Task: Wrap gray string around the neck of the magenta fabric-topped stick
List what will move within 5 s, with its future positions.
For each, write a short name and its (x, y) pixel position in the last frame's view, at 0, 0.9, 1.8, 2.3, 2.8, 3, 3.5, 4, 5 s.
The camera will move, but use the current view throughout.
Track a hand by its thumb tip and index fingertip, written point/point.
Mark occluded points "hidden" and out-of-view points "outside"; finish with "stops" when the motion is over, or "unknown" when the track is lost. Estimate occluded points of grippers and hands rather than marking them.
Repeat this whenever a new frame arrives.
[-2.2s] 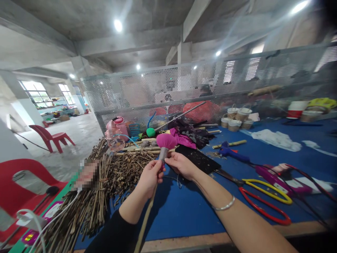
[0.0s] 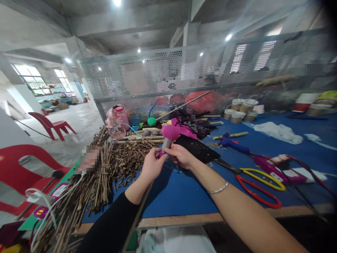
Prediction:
magenta fabric-topped stick: (151, 186) (156, 186) (137, 176) (138, 180) (138, 179) (140, 179) (141, 172) (140, 174) (140, 170)
gray string: (175, 169) (173, 165) (202, 159) (186, 182) (172, 202) (171, 201) (189, 174) (190, 178) (176, 162)
left hand: (169, 155)/(164, 152) (164, 152)/(167, 158) (144, 139)/(143, 144) (146, 139)/(144, 146) (147, 140)/(145, 147) (149, 141)/(147, 147) stops
right hand: (164, 149)/(166, 151) (166, 149)/(168, 152) (224, 174)/(233, 182) unknown

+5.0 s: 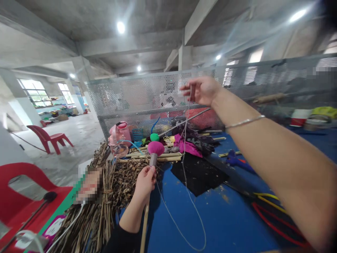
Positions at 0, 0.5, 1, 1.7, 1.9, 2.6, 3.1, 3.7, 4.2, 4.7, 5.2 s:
magenta fabric-topped stick: (148, 198) (147, 209) (152, 213) (158, 217) (155, 217) (159, 207) (159, 211) (167, 211) (163, 211) (173, 210) (162, 209)
gray string: (187, 190) hidden hidden (190, 239) (187, 235) (193, 219) (196, 232) (196, 234) (201, 234) (200, 234) (200, 225)

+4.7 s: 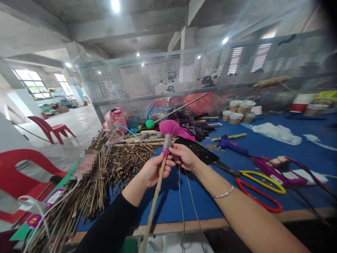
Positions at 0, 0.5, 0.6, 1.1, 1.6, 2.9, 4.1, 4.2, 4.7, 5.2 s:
magenta fabric-topped stick: (159, 183) (150, 183) (150, 183) (151, 182) (159, 181) (157, 189) (156, 188) (154, 189) (147, 191) (152, 186)
gray string: (181, 200) (183, 194) (181, 193) (182, 194) (181, 198) (185, 204) (183, 206) (182, 206) (183, 204) (182, 202)
left hand: (164, 153)/(170, 157) (162, 152)/(160, 153) (162, 152)/(159, 152) (164, 151)/(161, 152) (167, 155)/(169, 157) (162, 153)/(168, 159) (161, 152)/(167, 160) (159, 151)/(163, 155) (161, 157)/(160, 158) (165, 152)/(165, 157)
right hand: (168, 149)/(168, 150) (165, 150)/(168, 153) (165, 150)/(169, 153) (168, 148)/(173, 150) (167, 150)/(167, 151) (165, 152)/(166, 155) (165, 151)/(167, 153) (165, 151)/(168, 153) (162, 153)/(165, 156) (165, 150)/(166, 150)

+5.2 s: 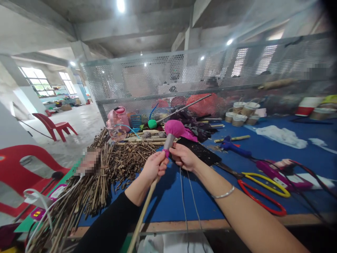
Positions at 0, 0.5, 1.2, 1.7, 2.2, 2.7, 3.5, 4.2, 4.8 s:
gray string: (183, 200) (183, 195) (184, 197) (185, 201) (188, 201) (188, 201) (186, 193) (187, 196) (188, 198)
left hand: (167, 151)/(168, 155) (170, 153)/(167, 158) (164, 147)/(162, 153) (169, 153)/(169, 157) (165, 150)/(163, 154) (166, 154)/(169, 157) (161, 147)/(160, 153) (163, 152)/(168, 159) (163, 150)/(161, 154)
right hand: (168, 149)/(168, 149) (164, 151)/(167, 153) (167, 149)/(171, 153) (166, 151)/(170, 155) (167, 149)/(175, 154) (168, 150)/(168, 150) (166, 149)/(174, 155) (165, 151)/(167, 154) (165, 150)/(169, 153)

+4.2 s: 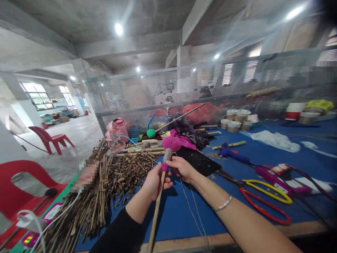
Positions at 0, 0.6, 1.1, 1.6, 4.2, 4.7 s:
magenta fabric-topped stick: (160, 193) (154, 199) (155, 202) (154, 179) (165, 163) (161, 165)
gray string: (191, 209) (192, 211) (193, 213) (190, 201) (195, 216) (193, 210)
left hand: (163, 163)/(169, 169) (163, 161)/(161, 165) (168, 165)/(167, 173) (168, 145)/(169, 150) (175, 134)/(175, 138) (175, 133)/(177, 139)
right hand: (165, 161)/(167, 164) (164, 160)/(169, 164) (163, 164)/(166, 169) (123, 243)/(124, 222) unknown

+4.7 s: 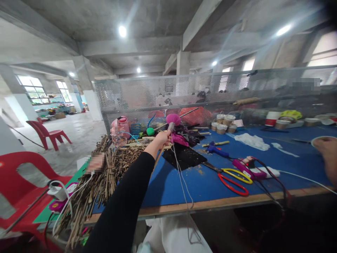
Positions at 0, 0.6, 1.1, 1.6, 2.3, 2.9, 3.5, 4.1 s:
magenta fabric-topped stick: (159, 156) (152, 173) (155, 176) (152, 176) (155, 180) (153, 176) (156, 180) (153, 174)
gray string: (183, 188) (175, 175) (180, 185) (179, 182) (181, 188) stops
left hand: (172, 131)/(173, 135) (169, 142)/(170, 147) (167, 149)/(167, 153) (162, 149)/(162, 153) (166, 154)/(164, 153) (163, 152)/(160, 154) (167, 157)/(163, 156) (161, 149)/(161, 153)

